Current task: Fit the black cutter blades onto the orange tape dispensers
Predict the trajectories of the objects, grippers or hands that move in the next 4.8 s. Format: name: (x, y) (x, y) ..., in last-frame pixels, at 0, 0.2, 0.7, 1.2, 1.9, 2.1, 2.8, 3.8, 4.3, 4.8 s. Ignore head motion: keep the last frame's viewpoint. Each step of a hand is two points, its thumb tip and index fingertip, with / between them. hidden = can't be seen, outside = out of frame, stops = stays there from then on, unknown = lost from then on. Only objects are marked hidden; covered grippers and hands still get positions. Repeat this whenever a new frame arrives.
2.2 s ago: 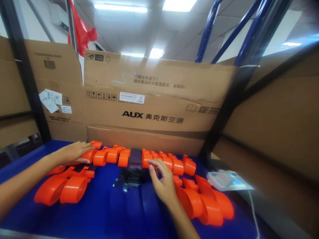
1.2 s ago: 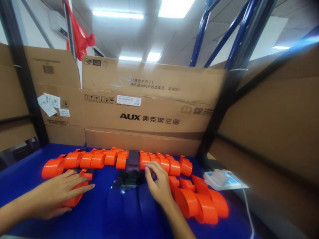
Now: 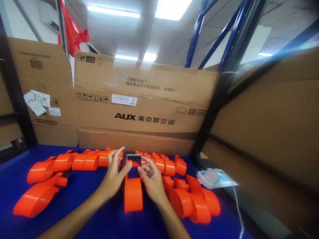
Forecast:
orange tape dispenser: (133, 191) (130, 189) (127, 189) (124, 191) (127, 195) (127, 194) (122, 192) (113, 185) (119, 191) (126, 198)
black cutter piece: (134, 158) (135, 156) (130, 157) (129, 159) (131, 161) (131, 161) (126, 156) (120, 154) (125, 158) (128, 163)
small blue plastic piece: hidden hidden hidden hidden hidden hidden (131, 159) (124, 157) (129, 163) (134, 169)
left hand: (128, 163)/(124, 146) (131, 159)/(132, 148) (128, 160)/(128, 154) (127, 162)/(128, 157) (129, 166)/(129, 159) (128, 165)/(129, 159) (122, 160)/(123, 160) (114, 156)/(118, 163) (122, 160)/(122, 159) (130, 166)/(128, 162)
right hand: (139, 167)/(141, 157) (139, 166)/(140, 160) (135, 167)/(132, 169) (135, 171)/(134, 172) (137, 172)/(136, 174) (136, 171)/(135, 174) (136, 169)/(133, 164) (142, 179)/(140, 179) (138, 168)/(137, 162) (135, 170)/(135, 157)

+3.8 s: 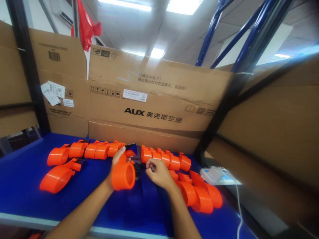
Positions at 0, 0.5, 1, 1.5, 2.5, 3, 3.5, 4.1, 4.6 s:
orange tape dispenser: (123, 173) (129, 179) (136, 185) (134, 187) (134, 184) (139, 185) (136, 188) (137, 187) (135, 189)
black cutter piece: (130, 146) (135, 150) (138, 155) (138, 156) (135, 154) (136, 156) stops
small blue plastic piece: (134, 149) (138, 155) (143, 161) (142, 161) hidden hidden hidden (142, 160) (143, 161)
left hand: (125, 147)/(128, 154) (133, 151)/(132, 151) (140, 158)/(138, 154) (139, 156)/(138, 157) (137, 153)/(137, 155) (141, 157)/(139, 156) (142, 158)/(137, 158) (140, 156)/(139, 156) (138, 154)/(138, 157)
right hand: (150, 170)/(148, 170) (147, 160)/(145, 154) (144, 162)/(144, 149) (143, 163)/(140, 155) (146, 163)/(143, 151) (146, 164)/(142, 151) (146, 164)/(141, 154) (144, 163)/(143, 154) (147, 161)/(144, 158)

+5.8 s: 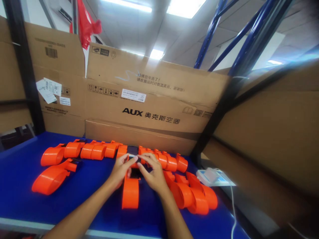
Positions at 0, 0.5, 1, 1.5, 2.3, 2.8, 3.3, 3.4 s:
orange tape dispenser: (131, 190) (114, 171) (120, 178) (132, 193) (125, 184) (120, 179) (115, 173) (114, 172)
black cutter piece: (133, 157) (144, 164) hidden hidden hidden hidden hidden hidden
thin metal blade: hidden hidden (126, 148) (139, 156) (140, 154) (140, 166) (134, 176) (134, 176)
left hand: (137, 156)/(137, 158) (117, 141)/(122, 146) (123, 144)/(126, 153) (139, 162)/(138, 156) (135, 157)/(134, 149) unknown
right hand: (139, 163)/(137, 156) (140, 165)/(140, 162) (143, 162)/(141, 160) (145, 158)/(144, 158) (146, 156)/(145, 157) (147, 163)/(147, 167) (138, 175)/(137, 175) (138, 175)/(137, 176)

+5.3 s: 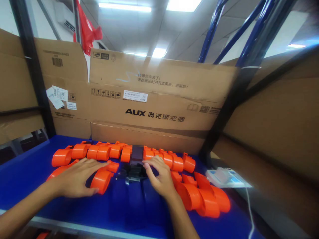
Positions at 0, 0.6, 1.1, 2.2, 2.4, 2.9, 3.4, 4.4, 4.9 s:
orange tape dispenser: (58, 173) (67, 178) (81, 160) (139, 181) (138, 180) (137, 182) (137, 182) hidden hidden
black cutter piece: hidden (84, 161) (95, 142) (140, 151) (140, 150) (139, 153) (138, 153) hidden hidden
blue plastic cover: hidden hidden hidden hidden hidden hidden hidden (159, 167) (165, 172)
left hand: (97, 186)/(107, 164) (71, 185)/(83, 170) (88, 158)/(92, 146) (134, 153)/(133, 144) (139, 152)/(141, 148) (138, 156)/(139, 151) (138, 157)/(140, 151) unknown
right hand: (146, 164)/(142, 165) (149, 162)/(146, 165) (149, 162)/(145, 164) (145, 159)/(145, 148) (145, 159)/(145, 149) (144, 162)/(139, 162) (146, 161)/(140, 160) (162, 155)/(160, 153) (169, 159)/(167, 156)

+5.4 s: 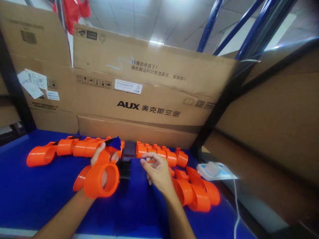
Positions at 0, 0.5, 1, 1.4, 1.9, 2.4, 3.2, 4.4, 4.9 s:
orange tape dispenser: (102, 177) (99, 180) (103, 184) (123, 187) (127, 191) (126, 191) (131, 190) (128, 192) (129, 194)
black cutter piece: (110, 141) (109, 141) (111, 143) (130, 150) (129, 153) stops
small blue plastic piece: (116, 143) (115, 144) (118, 146) (135, 156) (135, 158) (135, 160) hidden (136, 160) (137, 162)
left hand: (102, 142)/(110, 154) (98, 141)/(109, 152) (104, 145)/(111, 154) (128, 151)/(127, 150) (131, 154)/(131, 157) (132, 154)/(130, 158) (135, 156)/(134, 152) (130, 153)/(132, 156) (131, 154)/(132, 157)
right hand: (142, 158)/(142, 156) (120, 170)/(121, 166) (121, 169)/(119, 164) (136, 160)/(136, 146) (137, 162)/(136, 148) (136, 163)/(134, 148) (140, 162)/(137, 147) (137, 163)/(136, 152) (138, 163)/(135, 157)

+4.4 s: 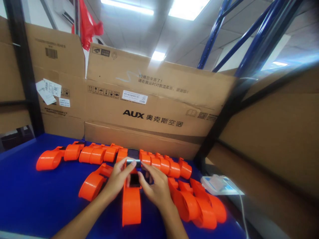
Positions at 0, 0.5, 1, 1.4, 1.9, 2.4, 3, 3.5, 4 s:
orange tape dispenser: (132, 202) (133, 204) (126, 201) (126, 200) (127, 203) (120, 194) (121, 193) (127, 209) (131, 205)
black cutter piece: (133, 162) (134, 164) (131, 161) (130, 161) (133, 163) (144, 164) (138, 177) hidden hidden
thin metal blade: hidden hidden hidden hidden hidden (126, 155) (124, 153) (135, 165) (142, 164)
small blue plastic piece: (140, 169) (141, 171) (158, 163) (163, 172) hidden hidden hidden hidden hidden
left hand: (135, 161)/(136, 165) (136, 163)/(136, 166) (131, 159)/(133, 160) (131, 159)/(133, 163) (134, 163)/(134, 165) (123, 154)/(131, 159) (122, 154)/(128, 155) (136, 167)/(137, 165) (139, 171)/(138, 163)
right hand: (141, 172)/(141, 161) (142, 172)/(139, 166) (159, 163)/(155, 164) (162, 170)/(160, 169) (146, 169)/(143, 160) (148, 168)/(147, 163) (145, 178)/(141, 175) (141, 172)/(139, 163) (146, 166)/(145, 165)

